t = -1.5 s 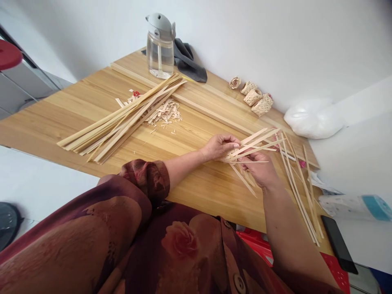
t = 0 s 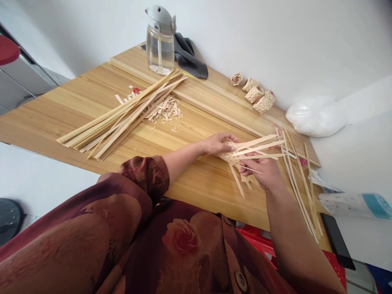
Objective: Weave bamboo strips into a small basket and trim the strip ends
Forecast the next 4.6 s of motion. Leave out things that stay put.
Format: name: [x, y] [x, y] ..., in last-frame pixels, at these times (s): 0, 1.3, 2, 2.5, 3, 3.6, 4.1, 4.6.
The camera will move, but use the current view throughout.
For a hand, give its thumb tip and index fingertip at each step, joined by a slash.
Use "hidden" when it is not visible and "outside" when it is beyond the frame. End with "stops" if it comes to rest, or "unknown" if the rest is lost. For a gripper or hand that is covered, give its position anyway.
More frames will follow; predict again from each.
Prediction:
partly woven bamboo basket with long loose strips: [238, 152] [243, 151] [244, 156] [243, 155] [242, 149] stops
left hand: [236, 150]/[237, 143] [241, 158]/[241, 142] [240, 159]/[243, 148] [245, 157]/[241, 148] [245, 153]/[243, 144] [245, 149]/[244, 142] [249, 154]/[247, 142] [247, 153]/[243, 143]
right hand: [237, 159]/[242, 160] [239, 161]/[244, 162] [240, 162]/[244, 164] [236, 160]/[240, 162] [238, 160]/[240, 162] [240, 159]/[241, 159] [248, 163]/[246, 160] [245, 164]/[241, 162]

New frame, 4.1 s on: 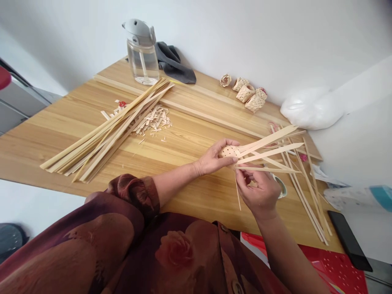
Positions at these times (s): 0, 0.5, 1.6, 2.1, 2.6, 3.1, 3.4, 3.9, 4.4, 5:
partly woven bamboo basket with long loose strips: [238, 154] [236, 153] [236, 153] [238, 156] [238, 156] [240, 157] [239, 158] [240, 160] [239, 162] [239, 163]
left hand: [240, 160]/[238, 146] [238, 159]/[234, 147] [236, 154]/[234, 145] [235, 159]/[238, 148] [235, 159]/[241, 152] [240, 164]/[238, 144] [240, 164]/[237, 150] [243, 168]/[238, 152] [241, 166]/[239, 156] [241, 166]/[239, 156]
right hand: [241, 169]/[238, 166] [238, 169]/[234, 168] [242, 166]/[240, 165] [235, 167]/[236, 171] [232, 166]/[238, 174] [235, 168]/[241, 174] [233, 169]/[240, 175] [236, 171]/[240, 180] [233, 174]/[239, 180] [237, 173]/[241, 180]

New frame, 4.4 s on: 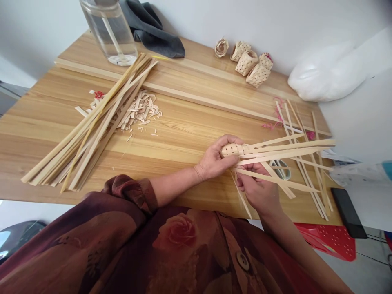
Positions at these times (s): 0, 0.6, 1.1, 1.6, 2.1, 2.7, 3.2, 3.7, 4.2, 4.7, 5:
left hand: [243, 158]/[240, 145] [242, 158]/[240, 145] [242, 158]/[236, 146] [244, 158]/[243, 148] [241, 151]/[239, 144] [239, 152]/[243, 142] [241, 156]/[239, 138] [242, 154]/[234, 141] [236, 144]/[233, 137] [235, 141]/[230, 140] [235, 144]/[230, 146]
right hand: [233, 166]/[240, 172] [237, 164]/[243, 171] [233, 167]/[238, 174] [238, 170]/[241, 174] [236, 162]/[239, 166] [240, 163]/[243, 167] [238, 164]/[241, 170] [235, 163]/[237, 169] [235, 162]/[238, 161] [237, 164]/[238, 156] [233, 163]/[239, 159]

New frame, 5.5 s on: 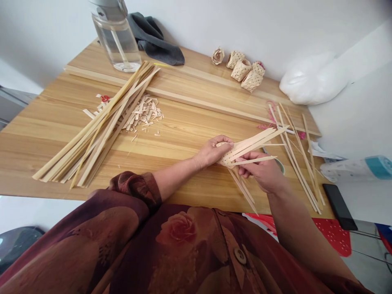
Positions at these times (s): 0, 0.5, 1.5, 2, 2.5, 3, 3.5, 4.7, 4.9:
left hand: [234, 144]/[232, 145] [237, 156]/[240, 147] [243, 161]/[242, 148] [242, 160]/[242, 159] [241, 159]/[239, 150] [238, 161]/[239, 149] [236, 157]/[241, 147] [237, 158]/[237, 148] [237, 157]/[238, 148]
right hand: [233, 158]/[236, 163] [237, 166]/[240, 168] [237, 164]/[241, 173] [239, 163]/[242, 170] [234, 162]/[242, 172] [233, 165]/[241, 174] [236, 166]/[237, 169] [237, 167]/[242, 173] [236, 166]/[241, 172]

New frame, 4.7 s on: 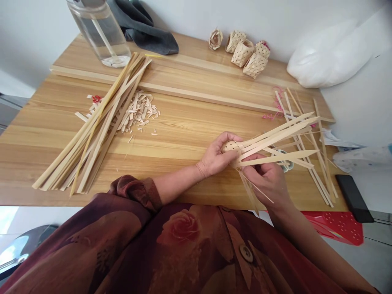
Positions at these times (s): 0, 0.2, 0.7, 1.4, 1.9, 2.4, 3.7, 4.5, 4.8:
partly woven bamboo basket with long loose strips: [239, 151] [241, 152] [241, 151] [239, 154] [239, 152] [240, 150] [238, 146] [237, 143] [236, 143]
left hand: [240, 154]/[239, 143] [240, 154]/[241, 144] [241, 156]/[243, 141] [239, 159]/[241, 147] [238, 154]/[239, 144] [238, 155]/[239, 140] [238, 143]/[235, 136] [236, 140]/[233, 131] [237, 141]/[234, 132]
right hand: [240, 165]/[246, 171] [239, 164]/[245, 169] [241, 166]/[245, 169] [239, 167]/[244, 173] [237, 163]/[242, 168] [238, 158]/[243, 162] [247, 145]/[248, 153] [252, 172]/[242, 173] [250, 176]/[240, 174]

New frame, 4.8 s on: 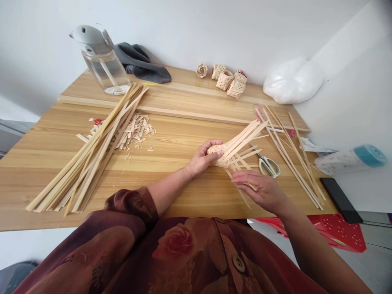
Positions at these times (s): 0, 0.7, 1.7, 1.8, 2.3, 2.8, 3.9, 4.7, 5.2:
partly woven bamboo basket with long loose strips: [224, 154] [226, 152] [228, 154] [228, 153] [229, 153] [230, 155] [231, 158] stops
left hand: [224, 152]/[222, 144] [225, 156]/[222, 143] [227, 158]/[226, 144] [229, 159]/[227, 144] [228, 160]/[228, 144] [228, 161]/[229, 144] [232, 168]/[234, 150] [234, 171]/[232, 153] [232, 169]/[231, 153]
right hand: [239, 183]/[230, 182] [248, 165]/[244, 162] [246, 156]/[243, 161] [246, 154]/[245, 156] [247, 155]/[247, 161] [237, 164]/[242, 168] [232, 173]/[235, 182] [233, 176]/[237, 189] [233, 179]/[236, 189]

